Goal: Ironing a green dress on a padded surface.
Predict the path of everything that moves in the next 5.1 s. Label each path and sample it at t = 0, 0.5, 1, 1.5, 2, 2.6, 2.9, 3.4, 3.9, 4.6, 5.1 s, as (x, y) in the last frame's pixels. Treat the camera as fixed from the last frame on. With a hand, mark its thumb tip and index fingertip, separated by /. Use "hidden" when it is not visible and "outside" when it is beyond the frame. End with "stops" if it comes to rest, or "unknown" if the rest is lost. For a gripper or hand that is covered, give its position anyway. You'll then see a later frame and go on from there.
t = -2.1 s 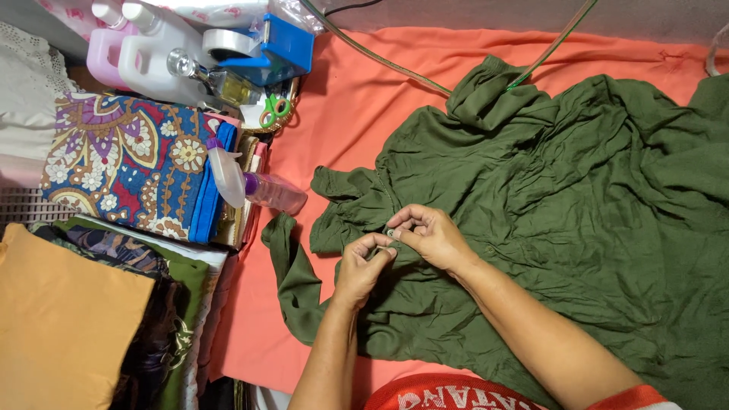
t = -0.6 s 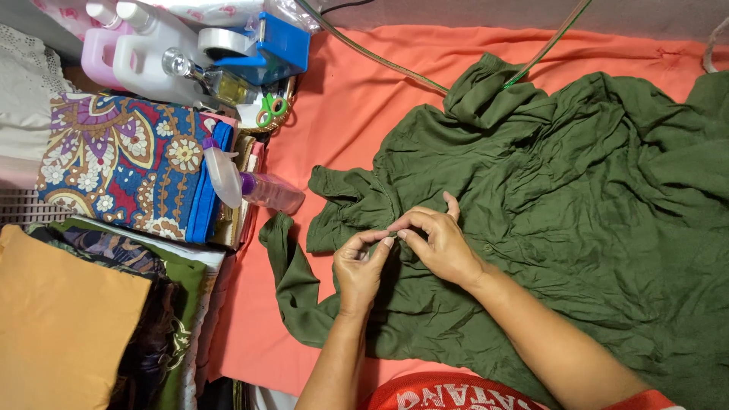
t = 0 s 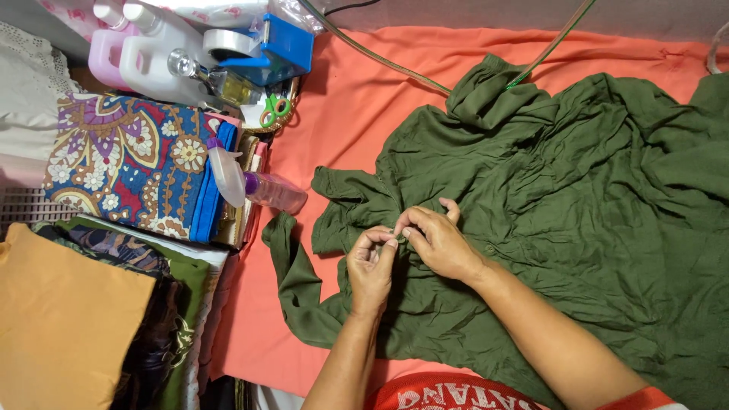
green dress: (535, 228) (535, 227) (536, 228) (539, 228) (534, 227) (529, 228) (523, 222) (511, 203) (544, 217) (591, 219) (630, 254)
left hand: (392, 241)/(390, 238) (397, 239)/(383, 229) (394, 241)/(379, 239) (387, 233)/(373, 236) (388, 245)/(375, 242) (347, 242)/(334, 245) (369, 284)/(342, 279) (337, 291)/(322, 280) (314, 295)/(306, 282) (506, 339)/(519, 329) (542, 324)/(545, 282)
right hand: (407, 232)/(403, 232) (408, 229)/(413, 220) (408, 237)/(415, 236) (408, 237)/(413, 225) (405, 241)/(423, 235) (392, 208)/(400, 190) (369, 193)/(364, 174) (324, 137)/(310, 95) (485, 291)/(485, 270) outside outside

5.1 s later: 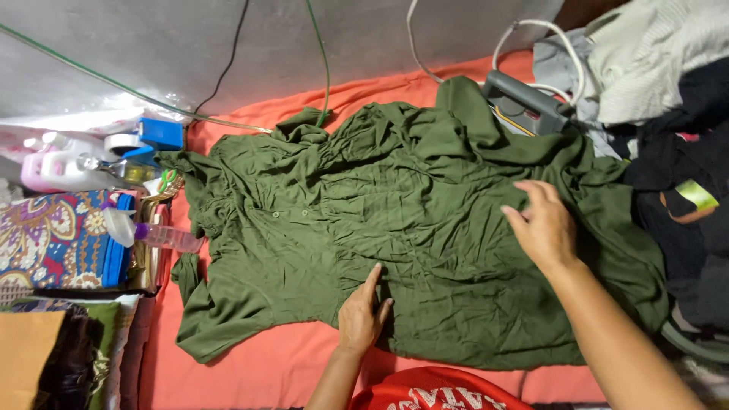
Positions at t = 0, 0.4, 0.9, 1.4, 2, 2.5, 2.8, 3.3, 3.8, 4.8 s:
green dress: (421, 228) (414, 228) (405, 219) (405, 221) (398, 212) (403, 217) (395, 215) (395, 215) (394, 214) (395, 222)
gray clothes iron: (526, 105) (526, 105) (531, 76) (552, 52) (575, 140) (477, 340) (472, 268) (530, 298) (459, 326) (480, 302)
left hand: (388, 302)/(377, 267) (397, 302)/(377, 267) (373, 302)/(359, 278) (317, 315)/(321, 334) (307, 316)/(302, 318) (288, 320)/(292, 313) (286, 322)/(290, 315) (285, 319)/(288, 310) (238, 314)/(244, 305) (298, 288)/(303, 273)
right hand: (506, 209)/(518, 184) (453, 158)/(453, 133) (506, 87)/(513, 61) (566, 71)/(583, 42) (560, 127)/(607, 106) (450, 345)/(470, 326) (450, 258)/(479, 246) (506, 285)/(544, 278) (433, 335)/(456, 315) (455, 293)/(488, 280)

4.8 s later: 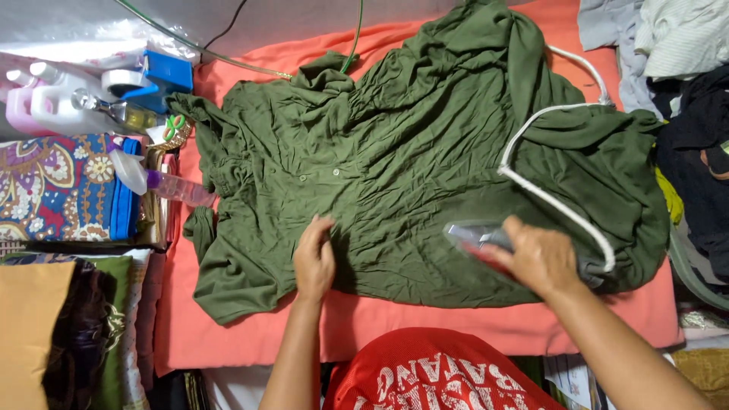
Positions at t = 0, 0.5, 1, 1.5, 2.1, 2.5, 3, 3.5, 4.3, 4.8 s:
gray clothes iron: (518, 251) (490, 224) (467, 228) (420, 205) (389, 190) (435, 197) (506, 241) (568, 269) (509, 282) (446, 277)
left hand: (324, 239)/(329, 224) (323, 206)/(306, 183) (323, 206)/(304, 184) (355, 212)/(345, 219) (441, 216)/(419, 222) (426, 162)/(420, 163) (541, 297)/(526, 296) (491, 340)/(490, 345) (336, 269)/(334, 263) (332, 272)/(327, 266)
right hand: (488, 245)/(522, 231) (459, 231)/(484, 214) (429, 230)/(456, 216) (390, 213)/(409, 194) (361, 200)/(378, 182) (401, 203)/(424, 186) (476, 233)/(506, 218) (534, 269)/(563, 254) (474, 294)/(493, 275) (418, 291)/(429, 265)

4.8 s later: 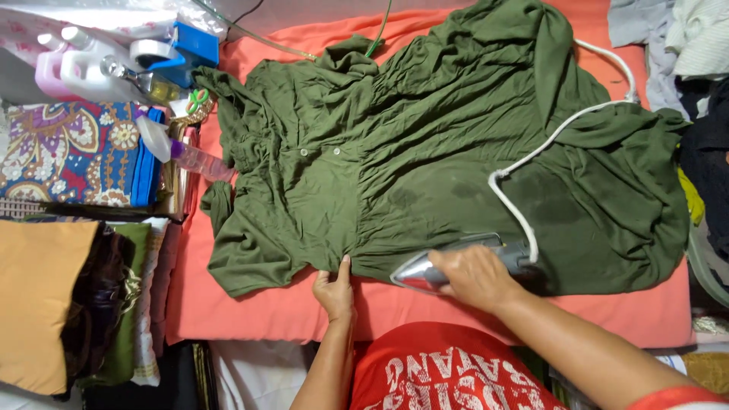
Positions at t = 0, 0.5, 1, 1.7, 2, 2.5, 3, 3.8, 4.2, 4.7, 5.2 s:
gray clothes iron: (461, 268) (433, 237) (437, 229) (448, 269) (528, 243) (474, 232) (446, 222) (496, 206) (492, 200) (467, 178) (412, 168)
left hand: (345, 257)/(340, 251) (337, 256)/(342, 256) (264, 265)/(255, 262) (350, 233)/(330, 208) (340, 242)/(309, 221) (342, 245)/(310, 223) (343, 250)/(312, 221) (352, 184)/(337, 157) (349, 184)/(332, 157) (349, 182)/(332, 155) (337, 184)/(330, 159)
right hand: (432, 280)/(445, 255) (409, 255)/(418, 233) (404, 232)/(424, 215) (412, 272)/(436, 254) (495, 234)/(529, 225) (438, 239)/(460, 221) (414, 215)/(440, 202) (470, 191)/(500, 183) (460, 201)/(487, 185) (434, 174)/(458, 159) (385, 178)/(398, 158)

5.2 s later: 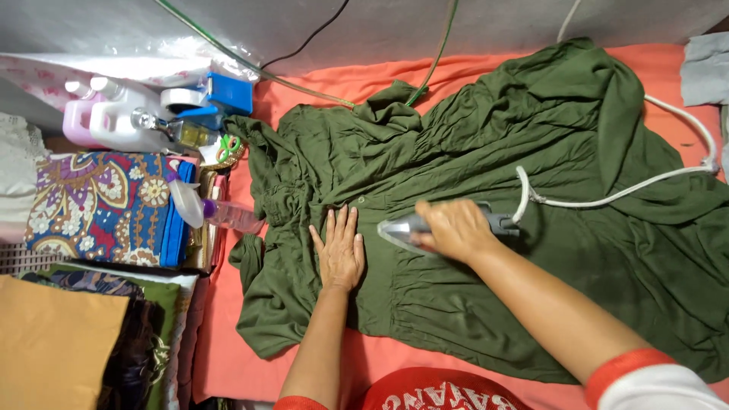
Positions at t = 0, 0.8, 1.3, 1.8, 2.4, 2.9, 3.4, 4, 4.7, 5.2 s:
green dress: (467, 199) (457, 203) (444, 214) (446, 217) (449, 218) (443, 222) (442, 213) (408, 210) (420, 208) (416, 209)
gray clothes iron: (444, 231) (394, 244) (376, 243) (382, 271) (379, 290) (385, 297) (357, 283) (339, 264) (339, 265) (336, 251)
purple spray bottle: (219, 212) (219, 212) (219, 212) (219, 212) (219, 212) (219, 212) (219, 212) (197, 214) (186, 193) (186, 193)
left hand: (357, 235)/(350, 208) (277, 292)/(258, 278) (242, 328)/(234, 327) (259, 333)/(245, 333) (276, 356)/(257, 345) (258, 330)/(240, 313) (243, 272)/(239, 274) (232, 211)/(191, 215) (240, 240)/(236, 246) (220, 241)/(220, 245)
right hand: (413, 241)/(428, 218) (369, 258)/(377, 236) (349, 262)/(355, 241) (354, 282)/(367, 262) (351, 301)/(365, 280) (358, 304)/(370, 285) (339, 296)/(340, 272) (321, 285)/(324, 261) (321, 285)/(317, 256) (313, 268)/(321, 245)

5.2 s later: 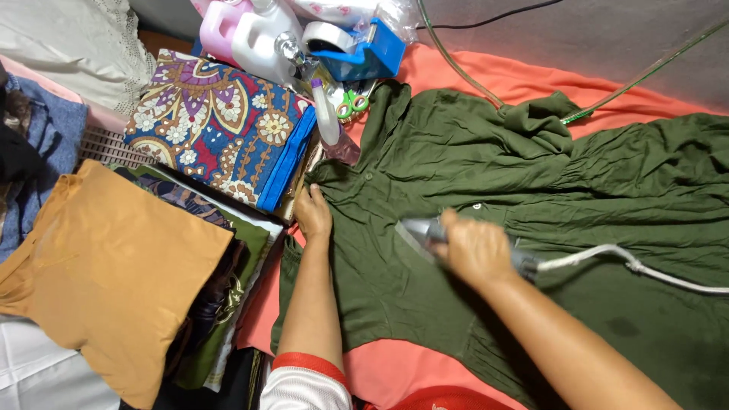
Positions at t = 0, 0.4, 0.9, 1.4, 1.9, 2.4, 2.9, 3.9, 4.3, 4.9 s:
green dress: (552, 233) (549, 235) (540, 230) (533, 230) (533, 229) (539, 233) (556, 238) (576, 248) (567, 238) (565, 234)
gray clothes iron: (465, 247) (439, 247) (420, 253) (378, 232) (379, 226) (424, 285) (464, 275) (527, 293) (510, 256) (508, 252)
left hand: (317, 185)/(313, 189) (312, 189)/(312, 198) (307, 241)/(307, 244) (304, 246)/(306, 249) (309, 266)/(301, 266) (308, 268)/(298, 268) (371, 276)/(347, 248) (417, 291)/(409, 253) (399, 183)/(414, 163) (419, 120)/(418, 107)
right hand: (432, 255)/(449, 235) (411, 251)/(426, 226) (390, 261)/(404, 241) (352, 243)/(360, 221) (351, 239)/(361, 221) (394, 297)/(405, 268) (434, 272)/(453, 254) (492, 275)/(523, 265) (472, 243)/(503, 235) (472, 240)/(499, 235)

